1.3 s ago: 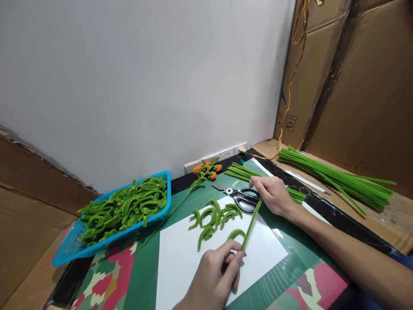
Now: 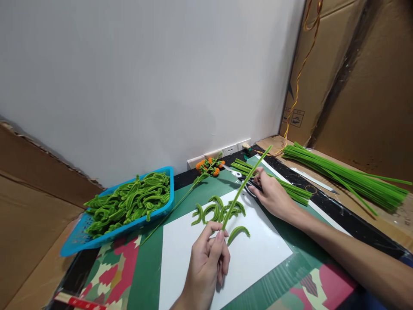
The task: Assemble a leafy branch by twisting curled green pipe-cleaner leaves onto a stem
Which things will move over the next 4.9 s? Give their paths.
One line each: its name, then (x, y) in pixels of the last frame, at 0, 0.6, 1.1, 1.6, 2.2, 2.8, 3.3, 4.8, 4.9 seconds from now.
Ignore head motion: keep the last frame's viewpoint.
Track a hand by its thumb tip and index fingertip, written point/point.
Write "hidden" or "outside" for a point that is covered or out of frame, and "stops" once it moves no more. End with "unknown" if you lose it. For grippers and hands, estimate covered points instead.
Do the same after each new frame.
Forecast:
long green pipe cleaner: (243, 186) (196, 169) (196, 174) (206, 179) (219, 180) (219, 180) (224, 168) (208, 192) (201, 184)
black and white scissors: (245, 180) (239, 193) (248, 189) (244, 200) (245, 200) (246, 198) (248, 186) (248, 203) (247, 200)
left hand: (222, 228)/(224, 239) (197, 222)/(204, 229) (197, 222)/(204, 228) (202, 221)/(210, 227) (206, 221)/(214, 230) (200, 221)/(210, 228) (195, 222)/(211, 230) (175, 198)/(182, 196) (164, 199)/(173, 194)
right hand: (251, 186)/(250, 178) (247, 200)/(244, 186) (256, 207)/(244, 189) (252, 220)/(241, 200) (251, 219)/(240, 201) (249, 215)/(240, 199) (250, 201)/(244, 187) (252, 210)/(238, 192) (257, 206)/(239, 189)

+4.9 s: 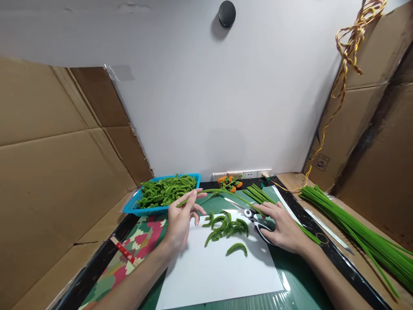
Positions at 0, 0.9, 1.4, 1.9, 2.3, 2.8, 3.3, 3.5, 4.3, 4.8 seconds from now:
long green pipe cleaner: (223, 191) (245, 218) (257, 229) (253, 229) (241, 209) (251, 218) (247, 216) (242, 210) (242, 216) (246, 227)
black and white scissors: (254, 219) (261, 209) (264, 214) stops
left hand: (199, 192)/(202, 192) (218, 228)/(223, 226) (222, 232)/(229, 233) (217, 231)/(223, 233) (218, 232)/(225, 226) (224, 239)/(234, 235) (221, 234)/(225, 241) (223, 236)/(229, 236) (240, 257)/(245, 279) (244, 267)/(249, 291)
right hand: (262, 227)/(250, 208) (270, 218)/(262, 206) (271, 221)/(267, 213) (267, 223)/(265, 216) (260, 217)/(257, 205) (260, 214)/(256, 208) (258, 220)/(253, 222) (244, 231)/(247, 241) (237, 244)/(243, 239) (241, 228)/(235, 240)

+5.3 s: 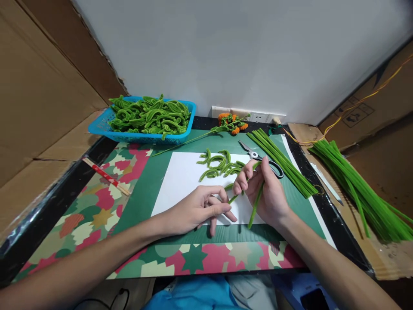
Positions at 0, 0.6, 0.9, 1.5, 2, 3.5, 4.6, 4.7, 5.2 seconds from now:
long green pipe cleaner: (257, 196) (236, 188) (240, 190) (239, 197) (242, 196) (242, 202) stops
left hand: (236, 204)/(225, 209) (236, 204)/(234, 215) (237, 208)/(235, 213) (237, 222)/(229, 229) (236, 224)/(228, 233) (237, 222)/(231, 235) (238, 239)/(232, 246) stops
right hand: (263, 153)/(250, 177) (251, 139)/(237, 165) (257, 141)/(242, 168) (243, 161)/(236, 188) (241, 154)/(238, 176) (260, 152)/(243, 185) (276, 148)/(246, 179) (276, 147)/(247, 180) (267, 151)/(244, 183)

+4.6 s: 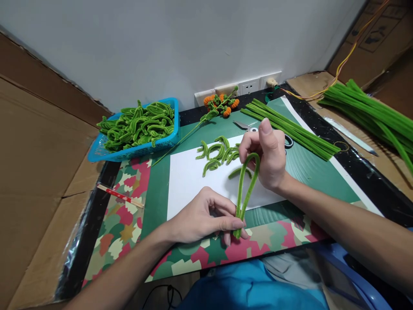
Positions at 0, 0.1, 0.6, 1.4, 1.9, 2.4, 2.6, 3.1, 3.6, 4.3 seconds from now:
long green pipe cleaner: (245, 191) (245, 192) (244, 191) (244, 193) (244, 191) (244, 192) (244, 192) (238, 198) (221, 193) (213, 188)
left hand: (248, 228)/(245, 235) (249, 228)/(245, 237) (247, 227)/(245, 235) (250, 230)/(248, 236) (249, 231)/(246, 236) (249, 231)/(246, 237) (248, 231)/(246, 236) (245, 215)/(246, 211) (229, 186)/(230, 182) (215, 174)/(219, 183)
right hand: (262, 117)/(241, 164) (261, 117)/(242, 165) (252, 125)/(239, 169) (239, 130)/(247, 173) (246, 119)/(244, 167) (245, 123)/(251, 168) (242, 128)/(256, 167) (238, 142)/(245, 175) (252, 136)/(263, 142) (264, 137)/(264, 120)

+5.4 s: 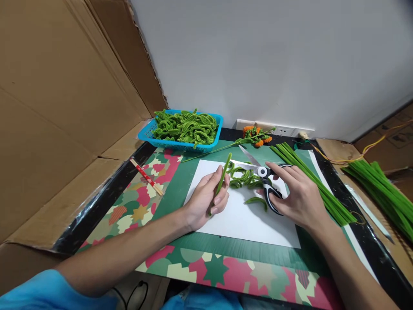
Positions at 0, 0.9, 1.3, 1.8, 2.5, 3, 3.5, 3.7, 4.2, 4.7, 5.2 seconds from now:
long green pipe cleaner: (221, 181) (222, 183) (224, 183) (221, 183) (231, 202) (230, 209) (227, 209) (223, 209) (217, 210) (238, 195) (240, 198)
black and white scissors: (266, 175) (263, 176) (262, 176) (259, 178) (254, 183) (250, 185) (251, 185) (251, 186) (251, 188) (259, 199) (261, 199)
left hand: (224, 164)/(228, 184) (224, 167)/(225, 186) (226, 168)/(228, 186) (222, 166)/(226, 184) (236, 179)/(237, 183) (237, 177)/(231, 176) (242, 179)/(233, 179) (241, 180)/(234, 182) (241, 184)/(239, 187) (247, 198)/(241, 201) (248, 201)/(243, 206)
right hand: (272, 188)/(266, 164) (269, 188)/(262, 167) (268, 189)/(261, 168) (268, 190)/(260, 170) (264, 193)/(255, 174) (262, 194)/(253, 176) (265, 193)/(255, 175) (264, 193)/(254, 175) (260, 194)/(255, 177) (270, 196)/(259, 184) (275, 193)/(259, 183)

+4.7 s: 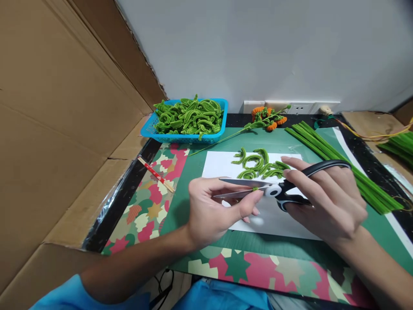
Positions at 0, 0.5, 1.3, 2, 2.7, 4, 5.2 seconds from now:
long green pipe cleaner: (254, 189) (256, 191) (266, 207) (260, 198) (261, 196) (229, 222) (233, 203)
black and white scissors: (279, 190) (280, 189) (291, 202) (287, 198) (284, 198) (273, 194) (276, 173)
left hand: (266, 191)/(259, 195) (267, 194)/(261, 200) (272, 215)/(268, 221) (268, 203)/(263, 217) (271, 201)/(263, 208) (271, 191)/(257, 200) (263, 174)/(255, 181)
right hand: (292, 186)/(279, 173) (297, 181)/(278, 172) (290, 187)/(292, 180) (299, 194)/(289, 176) (295, 193)/(285, 183) (291, 198)/(280, 186) (297, 176)/(283, 166)

